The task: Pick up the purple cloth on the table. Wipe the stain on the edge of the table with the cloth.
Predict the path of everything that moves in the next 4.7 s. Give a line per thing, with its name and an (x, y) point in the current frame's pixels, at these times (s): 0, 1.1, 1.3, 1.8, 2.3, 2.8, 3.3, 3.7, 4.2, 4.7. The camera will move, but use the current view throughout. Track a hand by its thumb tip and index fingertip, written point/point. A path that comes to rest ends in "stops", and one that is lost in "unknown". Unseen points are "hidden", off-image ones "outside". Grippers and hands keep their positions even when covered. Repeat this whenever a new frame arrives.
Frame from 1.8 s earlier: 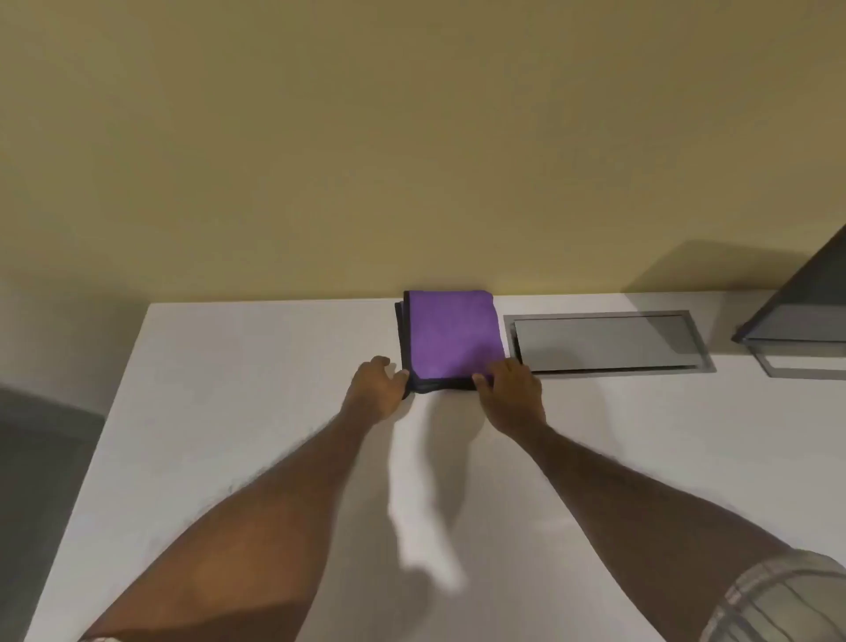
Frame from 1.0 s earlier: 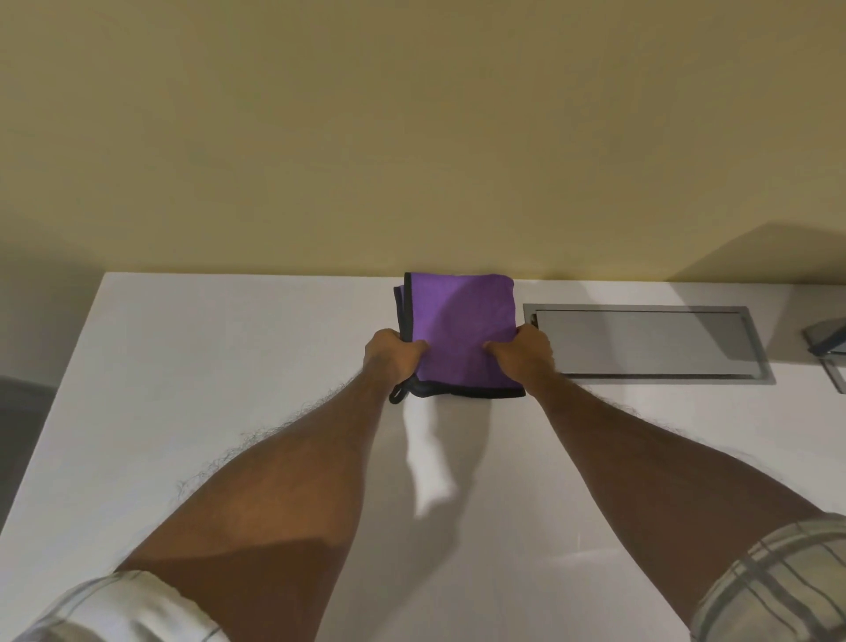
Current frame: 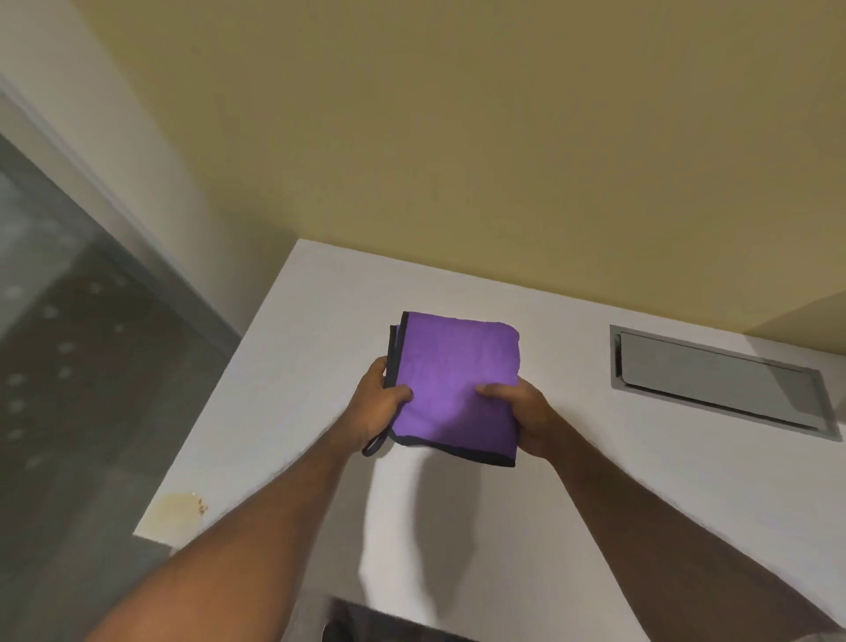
purple cloth with black trim: (456, 387) (179, 488) (144, 489) (195, 472) (176, 512) (213, 495) (217, 487) (176, 474) (193, 480) (141, 515)
left hand: (408, 393)/(404, 369) (79, 641)/(43, 588) (68, 638)/(31, 589) (64, 618)/(24, 578) (93, 621)/(71, 576) (58, 628)/(56, 576) (69, 620)/(59, 576) (85, 608)/(66, 575) (82, 622)/(72, 578) (88, 627)/(79, 590)
right hand: (476, 390)/(472, 375) (206, 500)/(199, 471) (176, 495)/(177, 461) (182, 495)/(190, 460) (136, 562)/(145, 515) (177, 520)/(187, 482) (181, 506)/(196, 471) (134, 521)/(147, 475) (159, 516)/(179, 476) (118, 572)/(119, 545)

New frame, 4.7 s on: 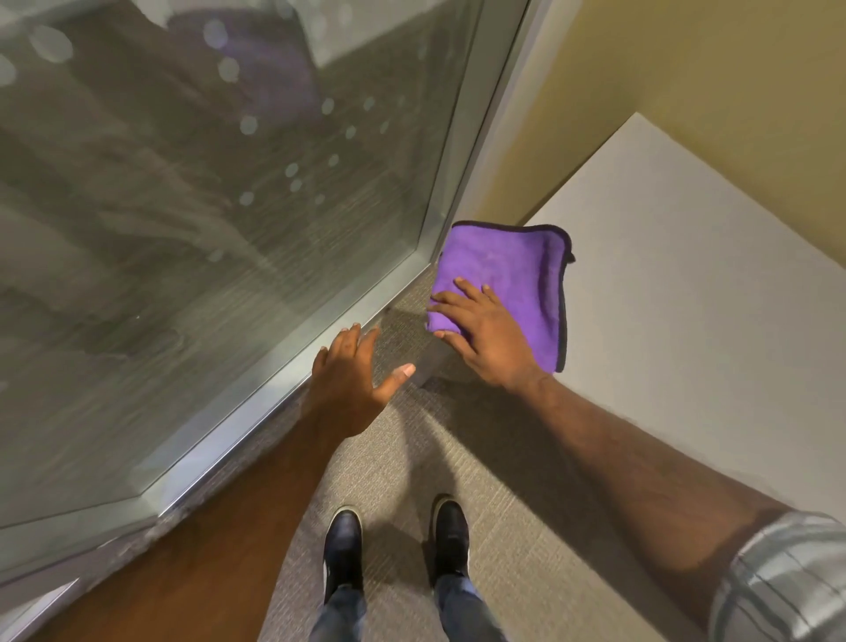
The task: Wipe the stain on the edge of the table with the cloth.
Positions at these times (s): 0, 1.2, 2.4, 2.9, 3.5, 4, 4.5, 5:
purple cloth with black trim: (502, 291) (529, 276) (467, 279) (473, 286) (499, 345) (475, 313) (504, 332) (493, 318)
left hand: (407, 366)/(374, 331) (401, 364)/(375, 330) (383, 363)/(357, 331) (364, 366)/(337, 338) (374, 380)/(349, 346) (387, 391)/(358, 359) (402, 388)/(373, 357) (417, 382)/(384, 356)
right hand: (441, 333)/(435, 310) (485, 299)/(502, 263) (406, 319)/(447, 317) (425, 347)/(429, 330) (503, 399)/(486, 393) (472, 372)/(460, 363) (489, 402)/(479, 375) (480, 390)/(475, 363)

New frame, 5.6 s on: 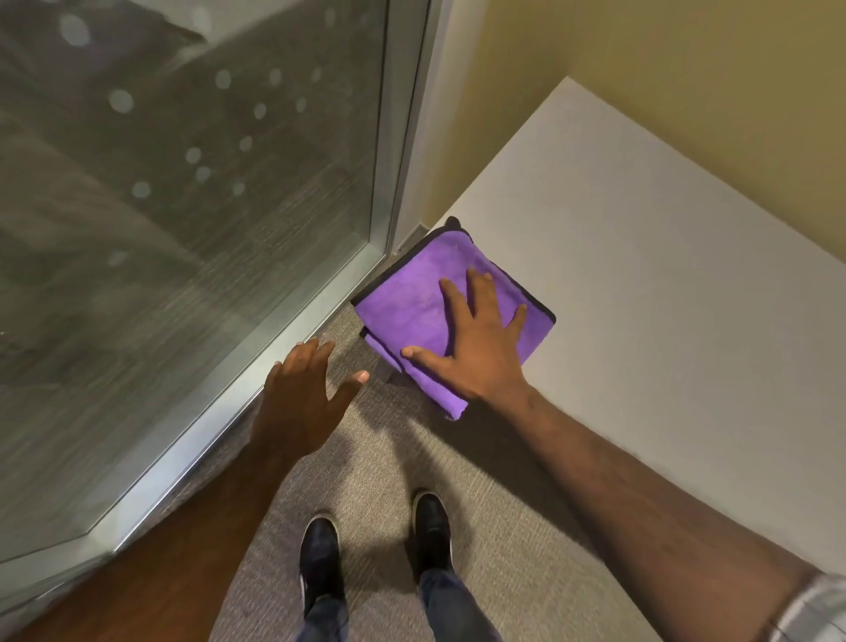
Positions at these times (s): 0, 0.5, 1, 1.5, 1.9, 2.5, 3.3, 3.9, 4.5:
purple cloth with black trim: (449, 315) (455, 320) (466, 324) (493, 357) (493, 304) (467, 339) (493, 359) (472, 383) (480, 380)
left hand: (363, 371)/(330, 350) (378, 371)/(344, 349) (420, 313)/(392, 262) (392, 299)/(368, 262) (378, 300)/(356, 266) (375, 285)/(367, 284) (368, 302)/(370, 304) (412, 350)/(400, 354) (446, 346)/(457, 329)
right hand: (407, 338)/(444, 279) (431, 343)/(423, 314) (423, 299)/(453, 251) (461, 347)/(468, 303) (482, 253)/(493, 231) (404, 357)/(403, 286) (447, 323)/(462, 287) (415, 403)/(400, 352) (529, 383)/(570, 331)

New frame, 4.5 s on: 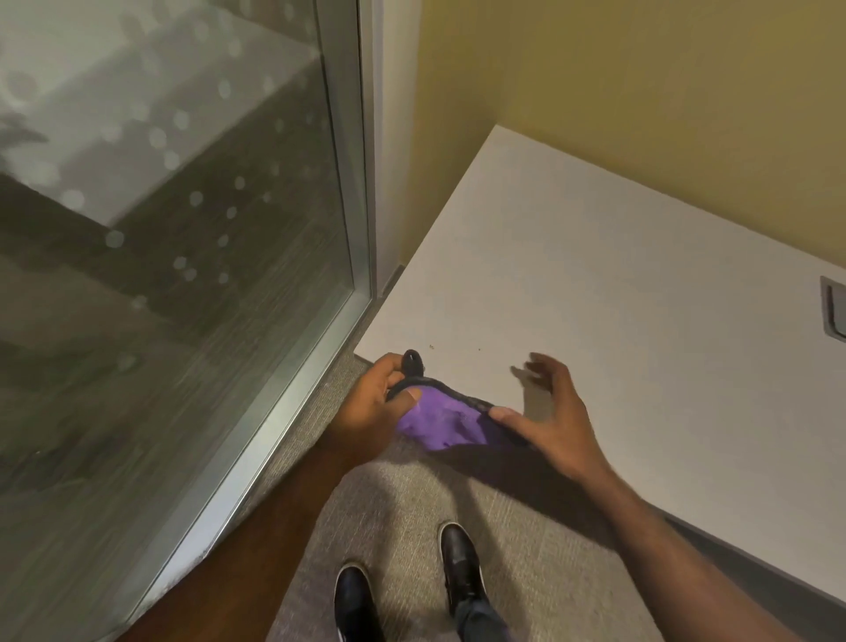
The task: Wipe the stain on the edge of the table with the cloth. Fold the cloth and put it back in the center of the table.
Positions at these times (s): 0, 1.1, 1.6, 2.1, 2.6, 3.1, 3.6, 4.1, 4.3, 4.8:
purple cloth with black trim: (449, 418) (474, 374) (457, 398) (548, 398) (512, 407) (436, 394) (537, 402) (554, 412) (523, 398) (493, 474)
left hand: (415, 394)/(423, 377) (384, 346)/(361, 333) (338, 347)/(326, 346) (346, 361)/(335, 359) (341, 351)/(337, 355) (326, 353)/(323, 359) (351, 349)/(347, 353) (364, 352)/(356, 353) (364, 353)/(354, 353) (412, 372)/(410, 378)
right hand: (489, 415)/(524, 359) (431, 337)/(482, 306) (413, 401)/(409, 361) (522, 356)/(526, 340) (474, 382)/(465, 361) (388, 385)/(390, 358) (511, 356)/(520, 341) (520, 377)/(512, 352) (480, 366)/(480, 348) (450, 483)/(432, 444)

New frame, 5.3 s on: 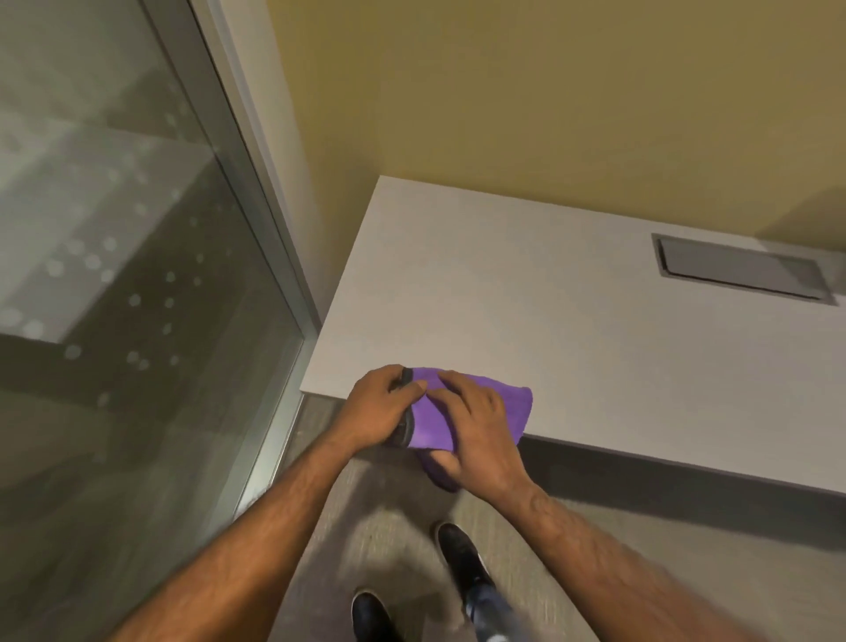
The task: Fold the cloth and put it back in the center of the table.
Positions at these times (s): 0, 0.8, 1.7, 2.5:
purple cloth with black trim: (463, 417) (527, 344) (642, 240) (616, 236)
left hand: (425, 377)/(419, 387) (495, 244)/(502, 257) (614, 226)/(601, 216) (611, 239)/(593, 213)
right hand: (418, 440)/(434, 388) (577, 341)/(570, 332) (684, 228)/(682, 232) (627, 242)/(644, 228)

